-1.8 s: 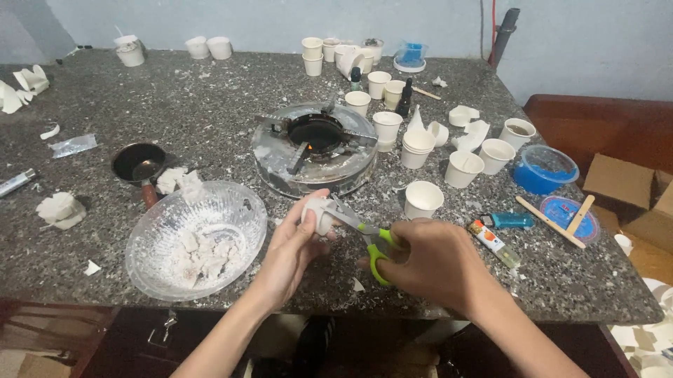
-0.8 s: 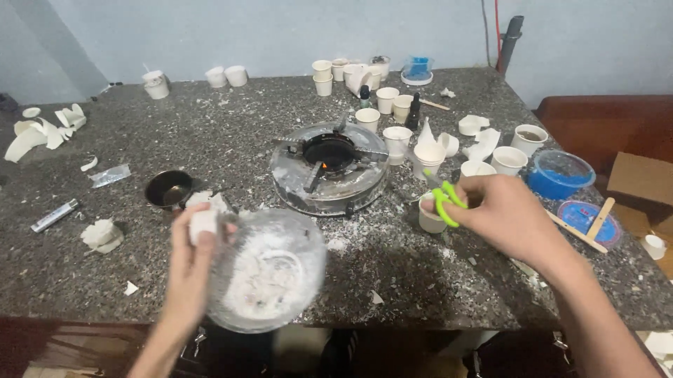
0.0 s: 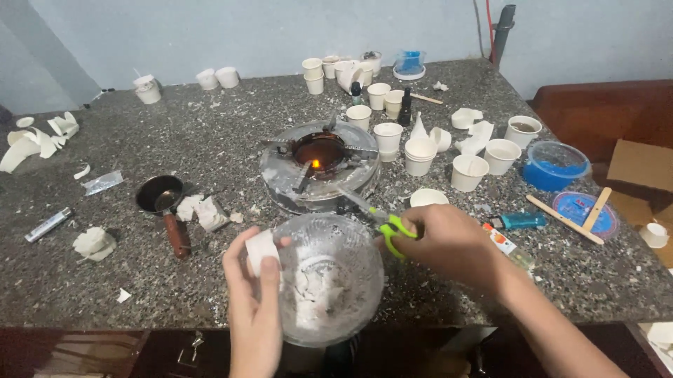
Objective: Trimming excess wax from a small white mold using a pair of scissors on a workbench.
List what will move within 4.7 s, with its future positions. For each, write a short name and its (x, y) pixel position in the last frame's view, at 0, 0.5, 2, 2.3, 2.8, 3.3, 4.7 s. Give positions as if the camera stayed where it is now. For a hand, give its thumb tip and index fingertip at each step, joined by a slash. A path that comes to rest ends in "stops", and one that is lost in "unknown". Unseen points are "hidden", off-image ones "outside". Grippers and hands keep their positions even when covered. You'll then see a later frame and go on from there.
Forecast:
small white molded wax piece: (262, 251) (264, 272) (323, 222) (320, 221) (324, 218) stops
green-handled scissors: (382, 219) (373, 230) (386, 230) (384, 233) (389, 233) (386, 233) (382, 233)
clear plastic bowl of wax scraps: (322, 279) (330, 284) (376, 258) stops
left hand: (267, 261)/(258, 231) (274, 283)/(256, 250) (344, 226)/(338, 198) (341, 224)/(335, 201) (348, 223)/(339, 199) (344, 215)/(343, 205) (350, 215)/(333, 197)
right hand: (383, 238)/(419, 252) (383, 250)/(404, 265) (400, 255)/(438, 253) (404, 246)/(433, 262) (398, 261)/(436, 262) (406, 247)/(439, 256) (386, 261)/(428, 259)

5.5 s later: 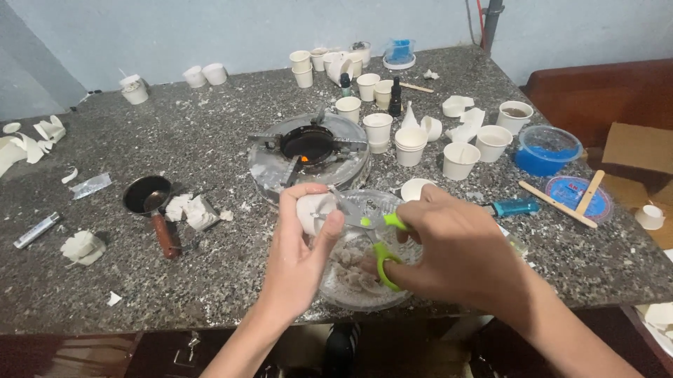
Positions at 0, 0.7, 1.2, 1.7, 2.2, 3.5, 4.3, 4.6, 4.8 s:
small white molded wax piece: (316, 212) (315, 218) (320, 212) (319, 212) (344, 228) (326, 212) (327, 218) (323, 212) (329, 207)
green-handled scissors: (373, 228) (374, 223) (378, 230) (378, 233) (388, 240) (385, 230) (370, 215) (372, 218) (371, 225)
left hand: (338, 216)/(329, 193) (340, 208)/(332, 207) (345, 217)/(332, 194) (342, 221)/(331, 192) (362, 240)/(359, 218) (362, 222)/(340, 195) (354, 208)/(342, 205) (355, 203)/(338, 201) (354, 210)/(342, 194)
right hand: (379, 261)/(423, 252) (372, 253)/(414, 243) (380, 268)/(418, 259) (371, 280)/(409, 260) (376, 286)/(421, 255) (384, 263)/(402, 259) (362, 252)/(401, 225) (350, 255)/(400, 240) (350, 262)/(400, 254)

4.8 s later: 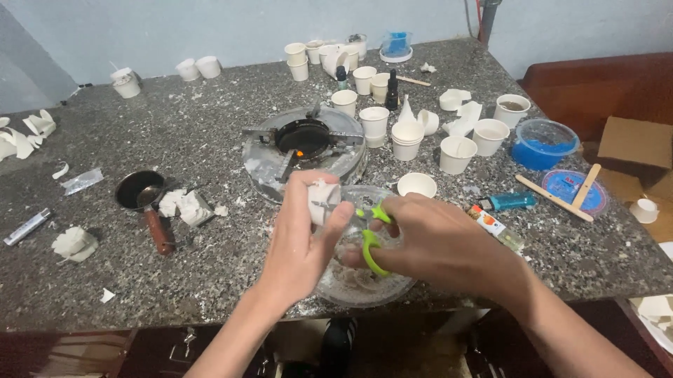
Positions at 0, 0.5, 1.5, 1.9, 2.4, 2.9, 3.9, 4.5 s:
small white molded wax piece: (323, 202) (320, 202) (314, 199) (318, 199) (321, 208) (319, 206) (327, 219) (325, 206)
green-handled scissors: (366, 219) (367, 228) (366, 213) (366, 225) (365, 229) (361, 211) (394, 188) (380, 210)
left hand: (348, 204)/(336, 188) (342, 218)/(334, 181) (348, 198)/(327, 185) (338, 211)/(329, 179) (340, 220)/(332, 189) (342, 198)/(332, 196) (355, 238)/(353, 189) (341, 230)/(332, 172)
right hand: (345, 257)/(395, 249) (351, 270)/(386, 255) (347, 247)/(398, 240) (347, 267)/(394, 251) (350, 271)/(391, 251) (345, 249)/(396, 224) (367, 222)/(426, 230) (375, 244)/(416, 252)

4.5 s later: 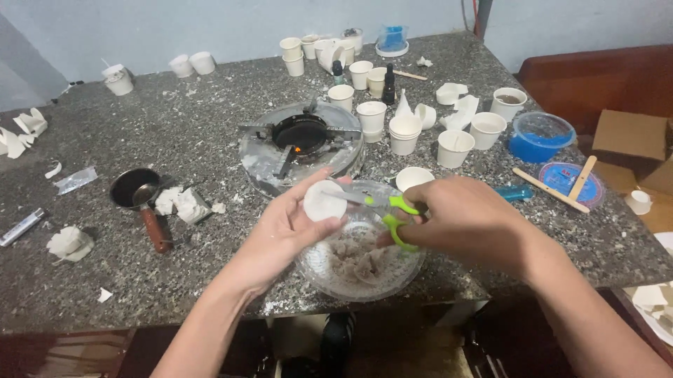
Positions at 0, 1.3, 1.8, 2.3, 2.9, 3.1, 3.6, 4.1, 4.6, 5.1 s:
small white molded wax piece: (325, 202) (319, 197) (317, 194) (319, 201) (306, 195) (306, 197) (306, 203) (312, 204) (318, 198) (318, 197)
green-handled scissors: (380, 205) (382, 205) (375, 214) (369, 219) (360, 217) (359, 220) (360, 222) (363, 208) stops
left hand: (342, 225)/(331, 167) (306, 194)/(334, 177) (319, 203)/(327, 175) (337, 213)/(329, 177) (326, 204)/(315, 172) (329, 199)/(321, 176) (327, 202)/(320, 186) (291, 180)/(323, 183) (294, 183)/(332, 178) (289, 183)/(320, 167)
right hand: (375, 239)/(416, 246) (381, 238)/(427, 241) (364, 249)/(395, 248) (364, 254)/(401, 250) (348, 259)/(402, 243) (358, 259)/(402, 243) (375, 253)/(409, 245) (379, 230)/(406, 245) (374, 248)/(391, 253) (375, 239)/(390, 243)

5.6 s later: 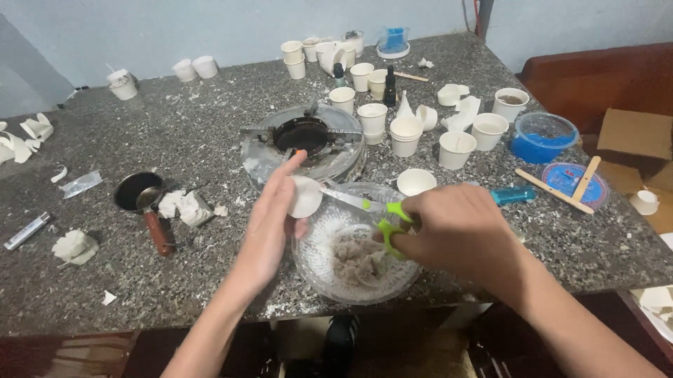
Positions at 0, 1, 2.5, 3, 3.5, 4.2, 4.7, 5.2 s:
small white molded wax piece: (305, 196) (312, 202) (317, 193) (331, 194) (339, 205) (340, 219) (335, 210) (337, 209)
green-handled scissors: (374, 209) (380, 217) (401, 190) (406, 194) (396, 213) (400, 221) (403, 215) (393, 216)
left hand: (286, 179)/(304, 159) (293, 181)/(322, 183) (302, 179)/(329, 169) (317, 195)/(335, 173) (335, 202)/(344, 179) (347, 213)/(359, 227) (321, 200)/(346, 195) (325, 202)/(347, 189)
right hand: (392, 229)/(418, 244) (402, 244)/(434, 249) (427, 216)/(436, 237) (417, 231)/(452, 228) (408, 241)/(444, 241) (429, 231)/(463, 242) (430, 234)/(474, 249) (410, 241)/(461, 241)

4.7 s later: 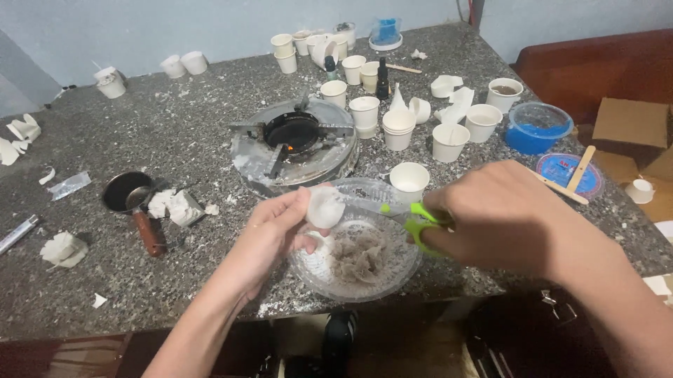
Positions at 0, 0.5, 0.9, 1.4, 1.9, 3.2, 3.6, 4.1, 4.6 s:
right hand: (422, 230)/(466, 244) (402, 237)/(453, 236) (417, 220)/(456, 237) (410, 238)/(451, 240) (421, 231)/(465, 251) (416, 225)/(451, 237) (416, 234)/(456, 251) (411, 243)/(455, 251) (418, 233)/(467, 251)

